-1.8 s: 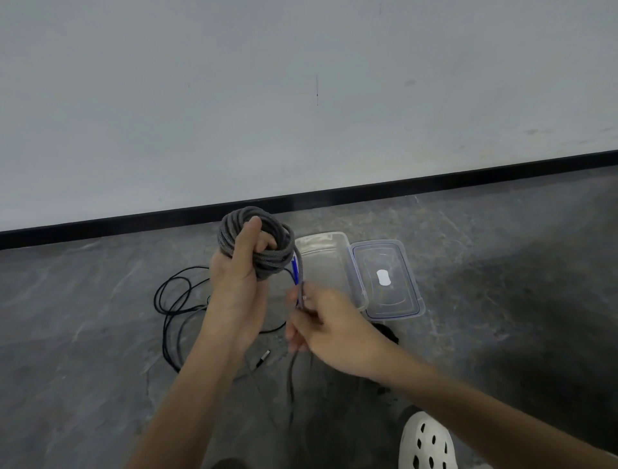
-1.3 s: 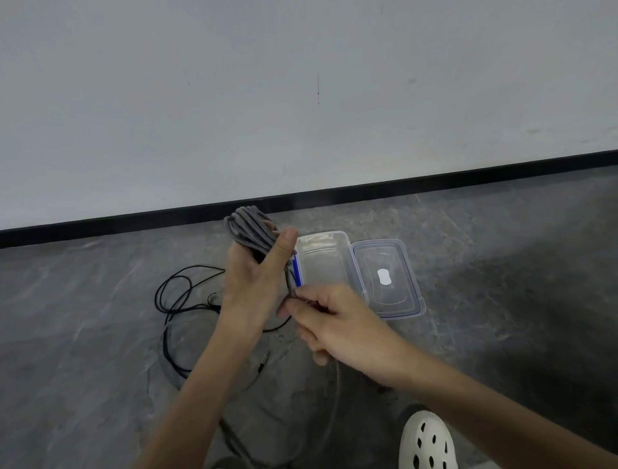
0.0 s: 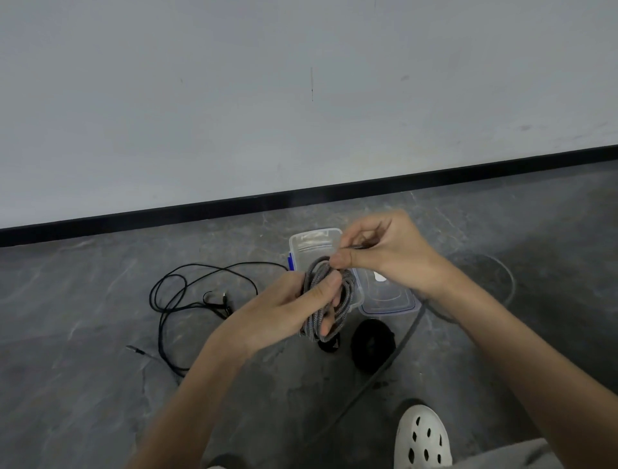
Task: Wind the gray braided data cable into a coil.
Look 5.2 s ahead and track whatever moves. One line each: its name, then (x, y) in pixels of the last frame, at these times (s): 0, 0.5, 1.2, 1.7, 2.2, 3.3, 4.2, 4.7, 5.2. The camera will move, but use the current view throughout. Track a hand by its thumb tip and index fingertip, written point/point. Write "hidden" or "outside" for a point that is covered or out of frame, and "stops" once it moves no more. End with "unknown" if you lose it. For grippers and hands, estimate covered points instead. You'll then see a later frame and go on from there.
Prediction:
gray braided data cable: (326, 296) (313, 270) (263, 236) (232, 233) (238, 234) (322, 303) (292, 283) (286, 272) (275, 261)
left hand: (340, 271)/(337, 310) (298, 228)/(312, 273) (246, 209)/(270, 229) (219, 207)/(232, 220) (261, 217)/(272, 243) (338, 274)/(338, 324) (310, 288)/(299, 312) (308, 260)/(292, 291) (291, 242)/(284, 272)
right hand: (329, 260)/(335, 252) (336, 228)/(340, 252) (325, 262)/(328, 276) (320, 279)/(330, 296) (288, 300)/(303, 308) (320, 286)/(327, 271) (352, 236)/(344, 235) (369, 254)/(344, 248) (301, 293)/(329, 272)

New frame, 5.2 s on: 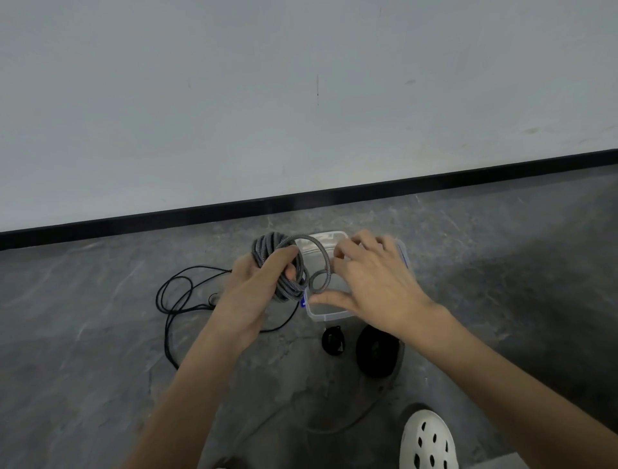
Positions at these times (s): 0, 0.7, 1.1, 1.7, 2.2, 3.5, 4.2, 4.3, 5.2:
gray braided data cable: (281, 264) (295, 274) (311, 278) (295, 260) (278, 249) (310, 287) (323, 293) (323, 293) (272, 244)
left hand: (297, 245)/(290, 275) (314, 261)/(304, 296) (328, 275)/(309, 307) (292, 247)/(280, 278) (277, 229)/(273, 254) (301, 246)/(319, 302) (339, 272)/(331, 306) (336, 273)/(328, 305) (270, 221)/(291, 247)
right hand: (307, 296)/(334, 275) (342, 241)/(330, 233) (368, 212)/(357, 241) (334, 235)/(343, 266) (311, 268)/(308, 288) (328, 263)/(318, 296) (330, 239)/(337, 247) (332, 242)/(336, 248) (303, 290)/(294, 298)

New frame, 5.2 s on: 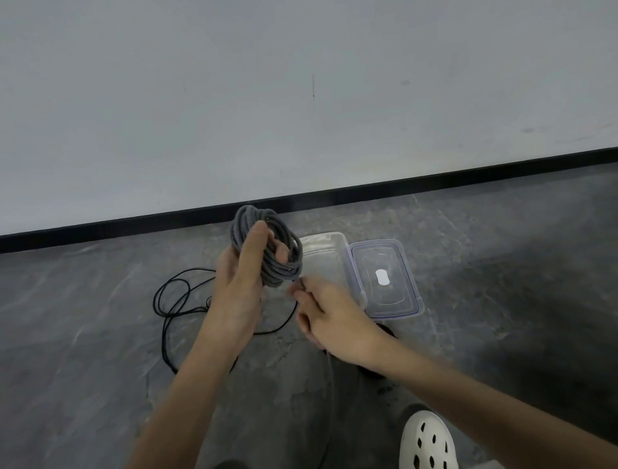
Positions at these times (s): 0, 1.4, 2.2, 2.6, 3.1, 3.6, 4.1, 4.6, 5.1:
gray braided data cable: (267, 246) (301, 284) (325, 305) (318, 286) (294, 256) (252, 238) (234, 235) (287, 267) (315, 297)
left hand: (265, 223)/(287, 249) (319, 267)/(311, 318) (338, 283)/(322, 322) (314, 257)/(316, 295) (275, 230)/(293, 264) (258, 220)/(281, 251) (269, 225)/(271, 246) (328, 276)/(296, 302) (347, 294)/(324, 324)
right hand: (300, 291)/(291, 300) (310, 295)/(320, 295) (341, 261)/(341, 256) (347, 242)/(342, 249) (331, 246)/(319, 272) (294, 294)/(284, 291) (278, 319)/(273, 323) (323, 289)/(311, 304) (320, 268)/(333, 267)

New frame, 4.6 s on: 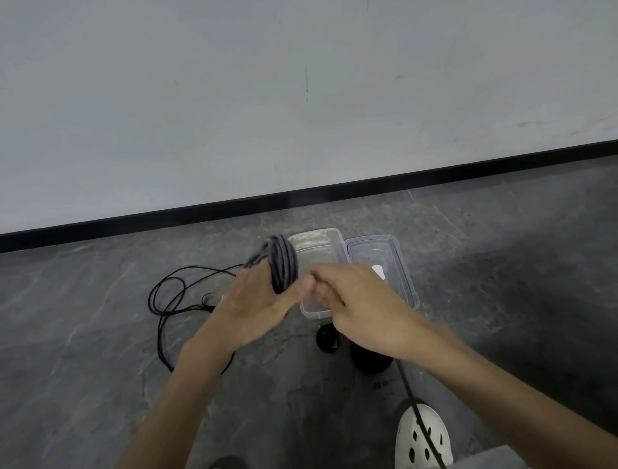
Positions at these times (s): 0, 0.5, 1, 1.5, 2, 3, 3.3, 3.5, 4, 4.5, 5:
gray braided data cable: (279, 263) (307, 293) (314, 296) (299, 277) (274, 249) (254, 239) (267, 240) (261, 239) (248, 238) (241, 237) (246, 238)
left hand: (319, 271)/(288, 298) (338, 289)/(316, 319) (327, 277)/(328, 313) (300, 250)/(301, 285) (266, 236)/(273, 252) (246, 222)/(250, 235) (264, 225)/(265, 237) (246, 217)/(260, 236) (225, 214)/(244, 230) (215, 213)/(234, 226) (225, 215)/(244, 232)
right hand: (315, 285)/(303, 300) (312, 264)/(325, 262) (339, 249)/(328, 251) (348, 244)/(334, 253) (319, 265)/(310, 258) (293, 290)/(285, 277) (282, 286)/(288, 294) (288, 256)/(289, 284) (291, 260)/(290, 297) (281, 277)/(287, 307) (286, 273)/(302, 298)

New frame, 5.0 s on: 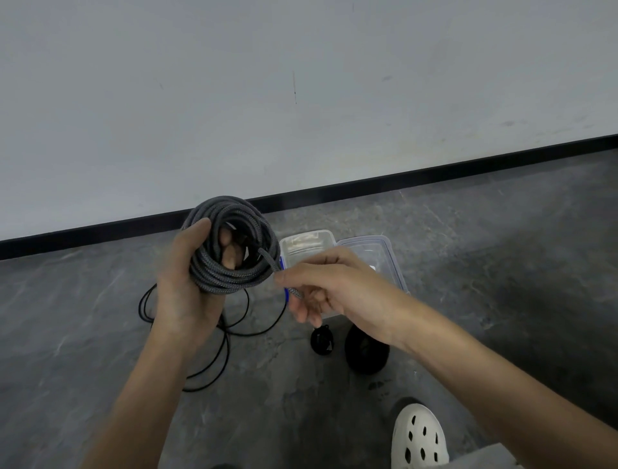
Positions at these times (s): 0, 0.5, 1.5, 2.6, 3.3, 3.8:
gray braided data cable: (231, 245) (232, 248) (263, 256) (285, 271) (273, 286) (270, 279)
left hand: (210, 221)/(228, 238) (211, 226)/(231, 247) (249, 233)/(274, 251) (258, 233)/(277, 254) (261, 245)/(269, 262) (252, 235)/(271, 255)
right hand: (273, 279)/(289, 304) (281, 271)/(303, 287) (314, 222)/(306, 222) (368, 270)/(362, 267) (411, 164)/(399, 177) (303, 221)/(273, 236)

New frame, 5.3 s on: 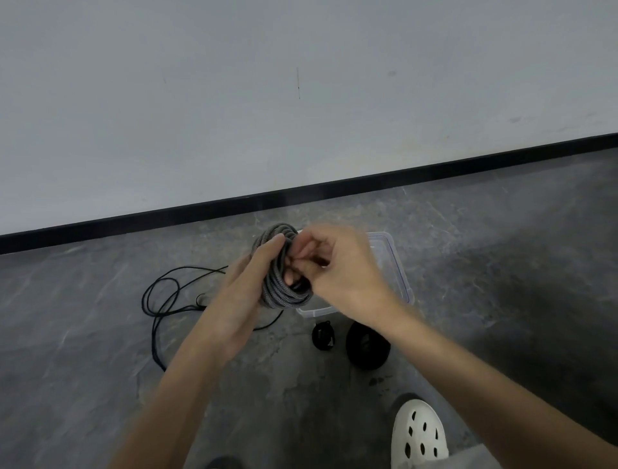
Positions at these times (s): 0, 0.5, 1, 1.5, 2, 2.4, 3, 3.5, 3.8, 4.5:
gray braided data cable: (283, 267) (289, 264) (303, 275) (293, 269) (294, 267) (294, 273) (295, 264) (311, 274) (291, 274) (296, 265)
left hand: (286, 235)/(307, 263) (272, 229)/(293, 259) (286, 239)/(327, 245) (265, 230)/(302, 252) (261, 228)/(299, 247) (266, 236)/(312, 256) (260, 228)/(304, 249) (279, 239)/(303, 266) (277, 240)/(291, 260) (273, 236)/(300, 252)
right hand: (298, 262)/(289, 257) (325, 219)/(321, 211) (305, 231)/(300, 217) (321, 237)/(306, 223) (318, 234)/(312, 220) (293, 261)/(304, 231) (291, 257)/(271, 256) (344, 259)/(332, 257) (352, 233)/(353, 235) (335, 240)/(318, 243)

